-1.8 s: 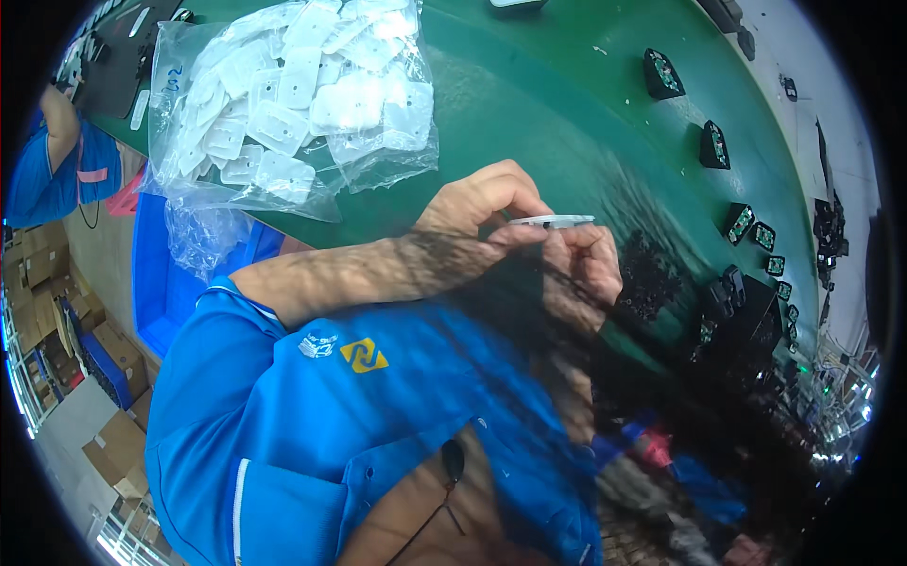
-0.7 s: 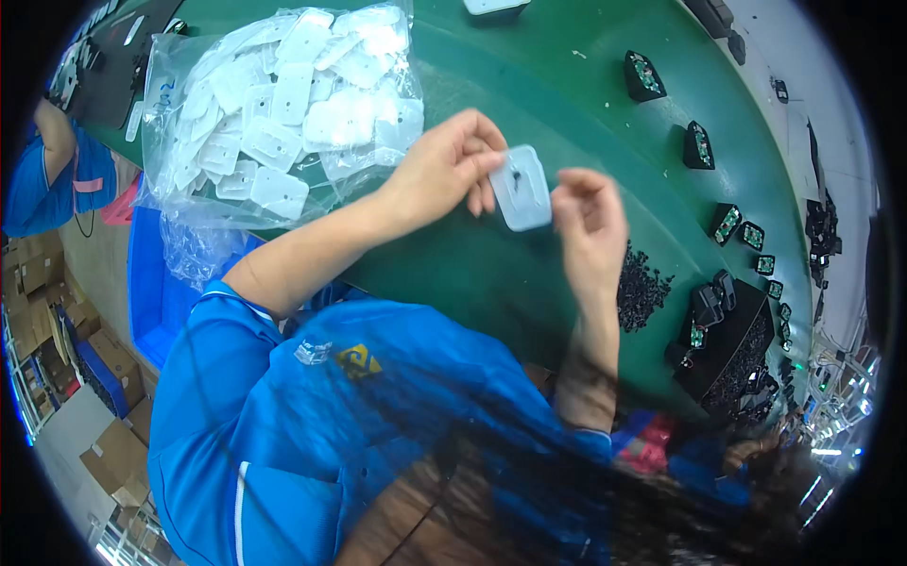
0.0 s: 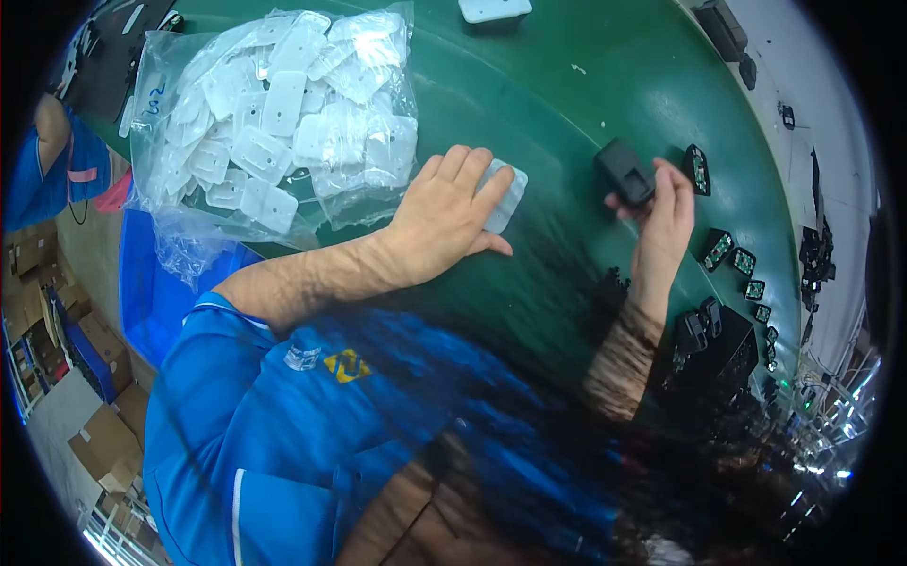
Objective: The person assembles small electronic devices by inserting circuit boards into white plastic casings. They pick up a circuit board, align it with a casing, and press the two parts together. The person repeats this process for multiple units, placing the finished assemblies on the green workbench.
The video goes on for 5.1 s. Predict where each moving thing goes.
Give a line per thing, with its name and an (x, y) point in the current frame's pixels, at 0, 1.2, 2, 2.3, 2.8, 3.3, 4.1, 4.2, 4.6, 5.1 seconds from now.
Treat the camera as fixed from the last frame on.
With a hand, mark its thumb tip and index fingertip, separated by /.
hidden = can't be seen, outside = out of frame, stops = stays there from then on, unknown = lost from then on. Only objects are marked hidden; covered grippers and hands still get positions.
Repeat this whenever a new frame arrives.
translucent white plastic cover: (503, 195) hidden (580, 153) (599, 63) (607, 65) stops
translucent white plastic cover: hidden hidden hidden hidden hidden hidden (294, 76) (336, 108) (554, 269) (555, 290)
black housing with circuit board: (625, 171) (527, 202) (579, 143) (592, 76) (604, 81) stops
small black plastic pin: hidden hidden hidden hidden hidden hidden (623, 265) (606, 271) (552, 296) (561, 294)
left hand: (499, 237)/(509, 170) (465, 212)/(511, 192) (555, 148)/(547, 116) (579, 40)/(566, 51) (606, 0)/outside (331, 169)/(345, 133) (278, 114)/(287, 104) (326, 157)/(340, 146) (507, 292)/(555, 285) (547, 297)/(552, 290)
right hand: (658, 168)/(653, 161) (539, 221)/(539, 188) (611, 165)/(616, 143) (692, 282)/(697, 275) (643, 289)/(651, 289) (660, 283)/(664, 274) (624, 274)/(631, 257) (610, 282)/(620, 259) (555, 309)/(587, 274) (558, 305)/(571, 302)

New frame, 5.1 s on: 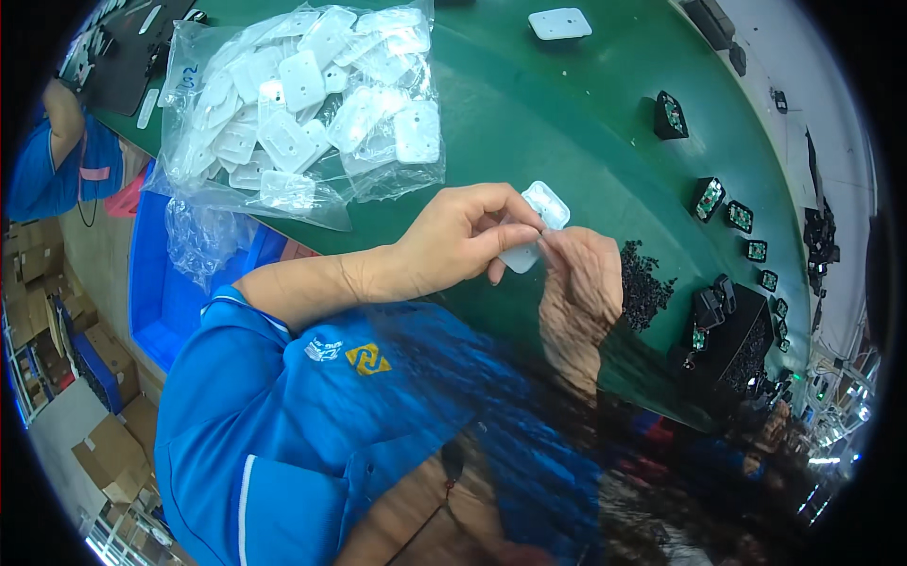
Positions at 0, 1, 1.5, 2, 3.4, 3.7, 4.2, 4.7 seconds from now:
translucent white plastic cover: (534, 225) (533, 205) (542, 214) (556, 234) (556, 239) (531, 187) (539, 191) (549, 189)
black housing with circuit board: (670, 116) (670, 116) (670, 116) (670, 116) (670, 116) (670, 116) (637, 174) (627, 219)
small black plastic pin: (539, 225) (557, 225) (534, 225) (547, 240) (553, 234) (533, 178) (539, 182) (555, 189)
left hand: (527, 232)/(533, 228) (521, 211)/(519, 192) (525, 222)/(531, 220) (534, 248)/(538, 239) (538, 212)/(539, 212) (531, 150)/(531, 150) (533, 230)/(539, 171) (518, 195)/(549, 173)
right hand: (541, 243)/(550, 232) (556, 239)/(564, 240) (538, 235)/(544, 238) (549, 244)/(554, 254) (556, 250)/(563, 249) (662, 131)/(687, 133) (639, 163)/(647, 156) (608, 227)/(642, 201)

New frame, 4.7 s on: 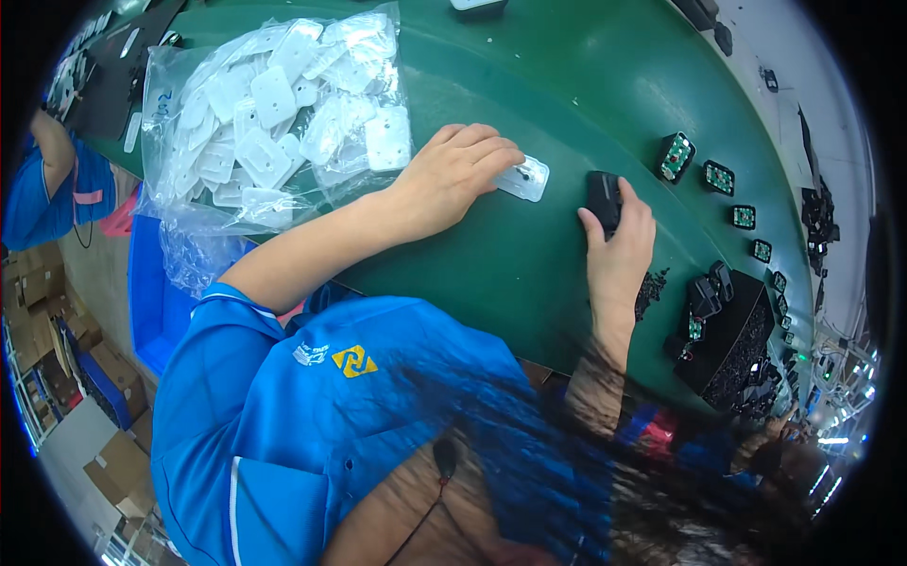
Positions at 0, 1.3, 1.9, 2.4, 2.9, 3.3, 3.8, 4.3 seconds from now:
translucent white plastic cover: (519, 175) hidden hidden (531, 164) (553, 139) (554, 75) (552, 20) (565, 20)
black housing with circuit board: (604, 201) (507, 174) (510, 178) (537, 152) (553, 161) (559, 118) (563, 71) (566, 33)
left hand: (487, 184)/(517, 159) (450, 177)/(505, 159) (456, 177)/(506, 159) (512, 158)/(523, 124) (543, 127)/(541, 127) (540, 10)/(532, 21) (527, 8)/(506, 10) (408, 4)/outside
right hand: (586, 212)/(621, 182) (521, 199)/(515, 163) (535, 196)/(520, 161) (546, 158)/(551, 126) (586, 145)/(573, 118) (720, 224)/(708, 207) (632, 245)/(633, 231) (640, 259)/(644, 258)

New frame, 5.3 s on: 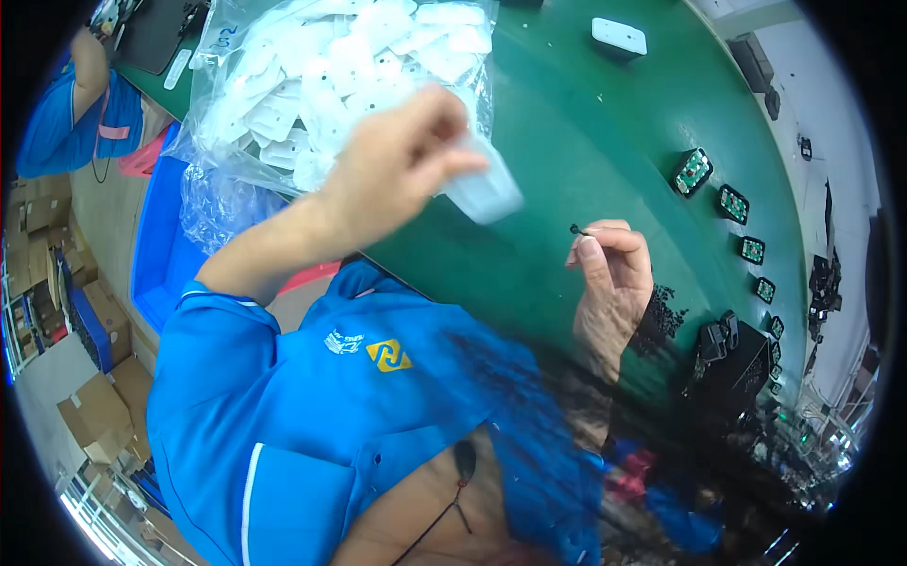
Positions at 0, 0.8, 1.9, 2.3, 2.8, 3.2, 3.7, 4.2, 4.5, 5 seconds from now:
translucent white plastic cover: (480, 180) (572, 226) (584, 251) (590, 243) (567, 206) (576, 202) (587, 213) (601, 210) (609, 209) (622, 207)
black housing with circuit board: (690, 173) (690, 173) (690, 173) (690, 173) (684, 164) (677, 236) (645, 238) (600, 222) (603, 224) (639, 203)
small black plastic pin: (577, 229) (566, 234) (581, 262) (589, 245) (578, 195) (586, 205) (596, 218) hidden hidden hidden
left hand: (465, 156)/(455, 135) (543, 234)/(551, 229) (566, 263)/(565, 259) (575, 230)/(582, 226) (584, 179)/(588, 176) (567, 239)/(594, 187) (562, 205)/(604, 187) (549, 203)/(600, 199) (548, 210)/(600, 206) (610, 198)/(627, 176)
right hand: (580, 244)/(589, 237) (566, 251)/(579, 251) (587, 266)/(601, 253) (596, 253)/(601, 252) (686, 142)/(703, 142) (680, 238)/(699, 214) (644, 260)/(665, 234) (607, 240)/(622, 209) (601, 244)/(612, 213) (659, 214)/(660, 191)

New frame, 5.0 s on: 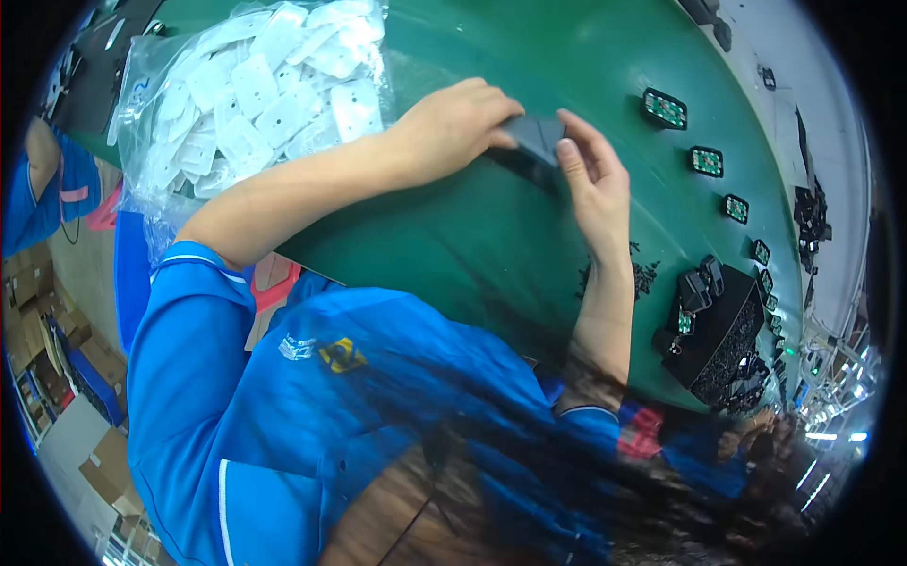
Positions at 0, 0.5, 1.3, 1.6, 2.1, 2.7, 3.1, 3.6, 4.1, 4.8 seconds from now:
translucent white plastic cover: (527, 149) (564, 34) (561, 25) stops
translucent white plastic cover: hidden hidden hidden hidden (403, 160) (554, 250) (557, 228) (562, 233) (566, 240) (570, 239)
black housing with circuit board: (536, 137) (545, 102) (560, 43) stops
small black plastic pin: hidden hidden hidden hidden (625, 226) (562, 227) (545, 228) (544, 236) (552, 237) (554, 217)
left hand: (503, 141)/(516, 112) (551, 18)/(536, 34) (271, 105)/(267, 94) (305, 141)/(297, 117) (390, 164)/(415, 145) (539, 243)/(556, 224) (529, 229)/(537, 215) (532, 238)/(540, 226) (532, 237)/(539, 230) (532, 200)/(540, 189)
right hand: (561, 142)/(562, 119) (666, 236)/(665, 228) (609, 222)/(616, 223) (615, 228)/(618, 223) (634, 223)/(636, 223) (565, 239)/(576, 239) (550, 237)/(562, 242) (550, 237)/(563, 242) (552, 246)/(579, 237) (556, 230)/(565, 226)

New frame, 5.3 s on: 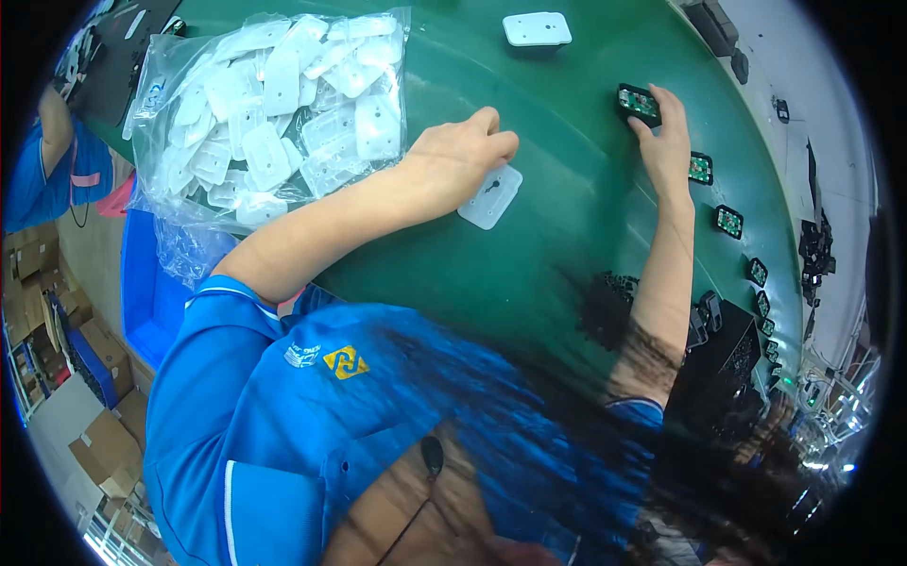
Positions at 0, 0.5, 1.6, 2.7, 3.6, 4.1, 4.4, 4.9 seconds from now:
translucent white plastic cover: (490, 195) (475, 217) (475, 217) (475, 217) (499, 219) (558, 141) (580, 110) (605, 77)
black housing with circuit board: (639, 105) (562, 197) (534, 267) (584, 255) (538, 200) (536, 205) (564, 201) (592, 90)
left hand: (497, 163)/(497, 156) (532, 200)/(557, 145) (513, 268)/(551, 207) (521, 247)/(529, 172) (481, 190)/(532, 167) (477, 201)/(528, 188) (520, 201)/(541, 173) (584, 62)/(564, 71)
right hand: (632, 116)/(652, 85) (528, 231)/(592, 172) (545, 268)/(551, 258) (589, 293)/(589, 238) (551, 224)/(563, 187) (543, 225)/(546, 190) (559, 208)/(565, 173) (689, 263)/(693, 253)

